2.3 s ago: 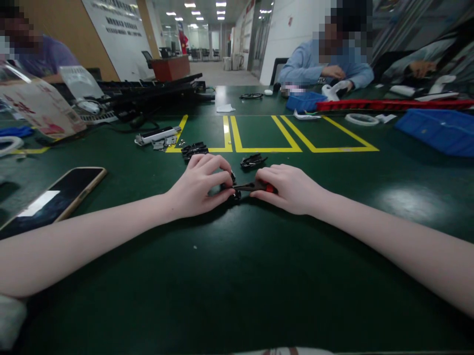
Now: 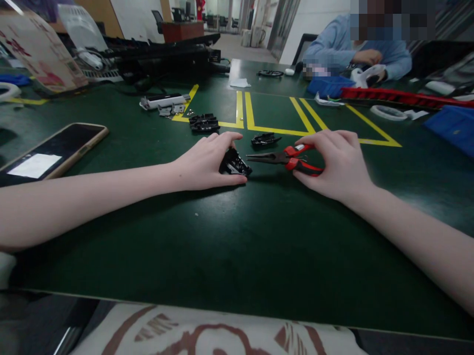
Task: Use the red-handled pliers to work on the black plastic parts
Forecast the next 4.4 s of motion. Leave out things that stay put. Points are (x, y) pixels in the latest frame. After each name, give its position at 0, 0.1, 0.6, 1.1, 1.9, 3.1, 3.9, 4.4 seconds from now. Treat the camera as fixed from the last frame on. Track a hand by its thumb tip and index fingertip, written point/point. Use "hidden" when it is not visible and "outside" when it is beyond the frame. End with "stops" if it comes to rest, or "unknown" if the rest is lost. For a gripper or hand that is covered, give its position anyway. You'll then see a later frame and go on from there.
red-handled needle-nose pliers: (287, 159) (287, 160) (285, 166) (285, 169) (278, 173) (285, 164) stops
black plastic part: (235, 164) (236, 163) (239, 169) (238, 169) (233, 173) (231, 165) stops
left hand: (245, 180)/(244, 139) (244, 178)/(246, 139) (243, 179)/(249, 162) (246, 189)/(253, 160) (241, 190)/(240, 176) (242, 178)/(239, 162) (243, 176)/(240, 163) (243, 175)/(238, 167)
right hand: (293, 166)/(291, 147) (292, 167)/(290, 147) (290, 172)/(285, 153) (289, 176)/(288, 160) (283, 184)/(282, 169) (289, 173)/(293, 159) (290, 172)/(290, 154) (291, 170)/(292, 151)

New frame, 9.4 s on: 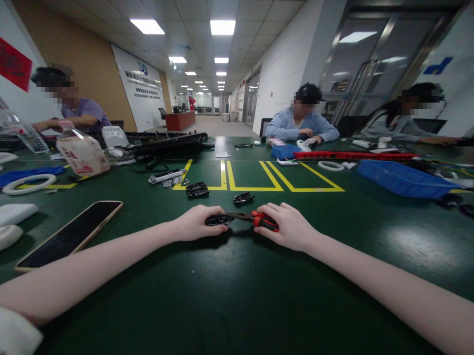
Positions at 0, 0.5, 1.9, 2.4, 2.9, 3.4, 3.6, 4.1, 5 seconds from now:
right hand: (254, 227)/(257, 216) (254, 229)/(257, 213) (255, 228)/(257, 212) (256, 226)/(256, 208) (260, 224)/(258, 209) (261, 224)/(260, 209) (257, 226)/(259, 209) (256, 228)/(251, 202) (257, 230)/(247, 210)

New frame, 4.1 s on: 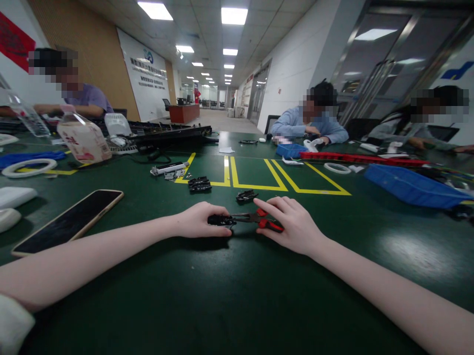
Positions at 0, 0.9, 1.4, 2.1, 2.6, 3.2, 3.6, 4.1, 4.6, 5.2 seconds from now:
left hand: (232, 234)/(230, 225) (234, 234)/(231, 225) (233, 234)/(232, 226) (232, 234)/(232, 222) (232, 235)/(234, 224) (234, 238)/(232, 219) (236, 237)/(229, 224) (233, 241)/(233, 229) (234, 228)/(229, 209) (228, 223)/(231, 200)
right hand: (259, 228)/(255, 200) (259, 229)/(250, 208) (260, 230)/(249, 209) (257, 234)/(247, 215) stops

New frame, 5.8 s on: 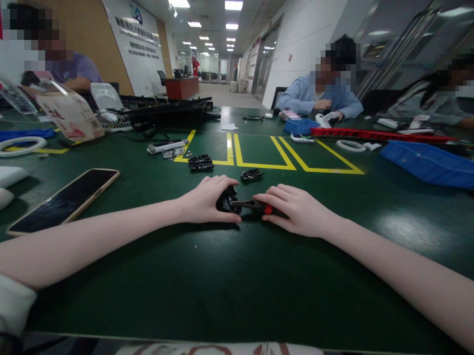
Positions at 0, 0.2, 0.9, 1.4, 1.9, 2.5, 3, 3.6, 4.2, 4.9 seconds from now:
left hand: (240, 220)/(241, 185) (240, 219)/(241, 189) (236, 219)/(241, 192) (237, 217)/(241, 190) (238, 217)/(240, 190) (235, 215)/(238, 189) (235, 216)/(241, 191) (233, 213)/(242, 191) (240, 217)/(242, 194) (240, 213)/(253, 185)
right hand: (263, 217)/(254, 199) (263, 217)/(254, 200) (263, 218)/(253, 200) (263, 217)/(253, 199) (261, 216)/(253, 199) (262, 217)/(252, 200) (261, 216)/(252, 199) (262, 214)/(252, 199) (259, 216)/(251, 201) (269, 206)/(255, 195)

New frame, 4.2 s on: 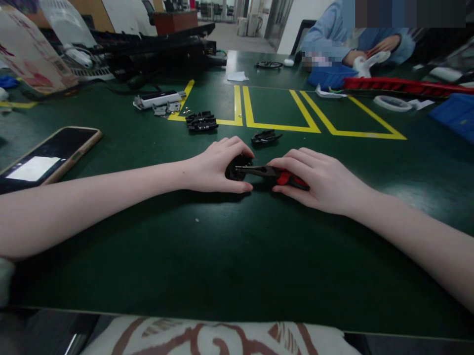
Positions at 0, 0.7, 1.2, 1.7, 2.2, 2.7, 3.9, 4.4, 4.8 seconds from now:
red-handled needle-nose pliers: (277, 175) (282, 172) (285, 176) (294, 173) (292, 176) (285, 180) (271, 182) (283, 175) (273, 179)
black plastic part: (238, 168) (246, 165) (249, 170) (248, 181) (245, 182) (247, 192) (252, 193) (248, 188) (250, 188)
left hand: (251, 188)/(254, 161) (251, 183)/(271, 148) (254, 188)/(273, 151) (250, 197)/(270, 163) (247, 194)/(247, 178) (245, 200)/(257, 181) (258, 208)/(261, 190) (254, 207)/(262, 192) (258, 207)/(263, 186)
right hand: (274, 187)/(265, 169) (288, 175)/(271, 162) (295, 184)/(277, 168) (298, 184)/(287, 174) (299, 182)/(286, 165) (290, 187)/(277, 176) (276, 188)/(269, 181) (284, 185)/(273, 174) (278, 189)/(271, 179)

